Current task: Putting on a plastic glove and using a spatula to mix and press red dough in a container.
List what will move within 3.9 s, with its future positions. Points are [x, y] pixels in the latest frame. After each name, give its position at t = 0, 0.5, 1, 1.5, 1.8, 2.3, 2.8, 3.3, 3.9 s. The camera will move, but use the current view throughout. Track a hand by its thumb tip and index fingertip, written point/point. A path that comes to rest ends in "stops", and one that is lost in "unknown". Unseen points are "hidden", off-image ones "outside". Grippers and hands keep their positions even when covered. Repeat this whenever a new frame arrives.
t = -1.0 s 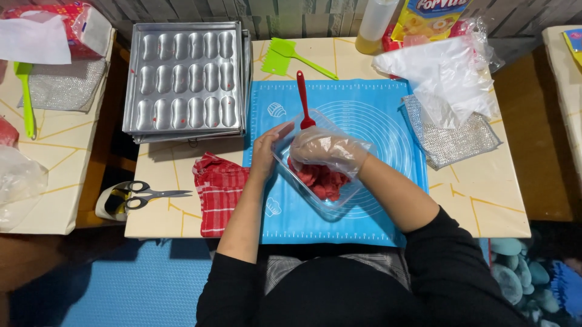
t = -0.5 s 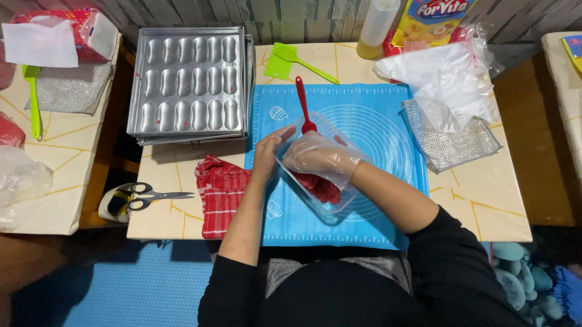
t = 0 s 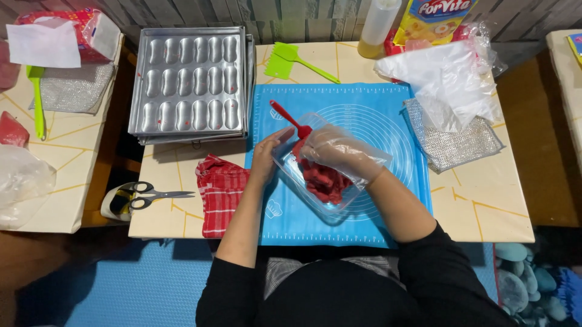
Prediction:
red spatula: [290, 120] [278, 146] [270, 152] [260, 155] [258, 154] [256, 149] [256, 153] [262, 152] [262, 145]
red dough: [322, 176] [320, 177] [321, 181] [325, 188] [330, 186] [324, 177] [322, 178] [322, 186] [324, 189]
left hand: [281, 143]/[289, 129] [295, 134]/[290, 131] [279, 144]/[273, 140] [275, 153]/[282, 148] [274, 152]/[282, 146] [276, 152]/[283, 146] [275, 152]/[282, 145] [275, 150]/[281, 146] [277, 147]/[280, 146]
right hand: [298, 162]/[305, 162] [306, 156]/[309, 160] [284, 146]/[290, 147] [286, 163]/[293, 168] [326, 173]/[332, 172] [326, 178]/[325, 172] [303, 150]/[305, 150] [289, 160]/[296, 159] [327, 174]/[327, 176]

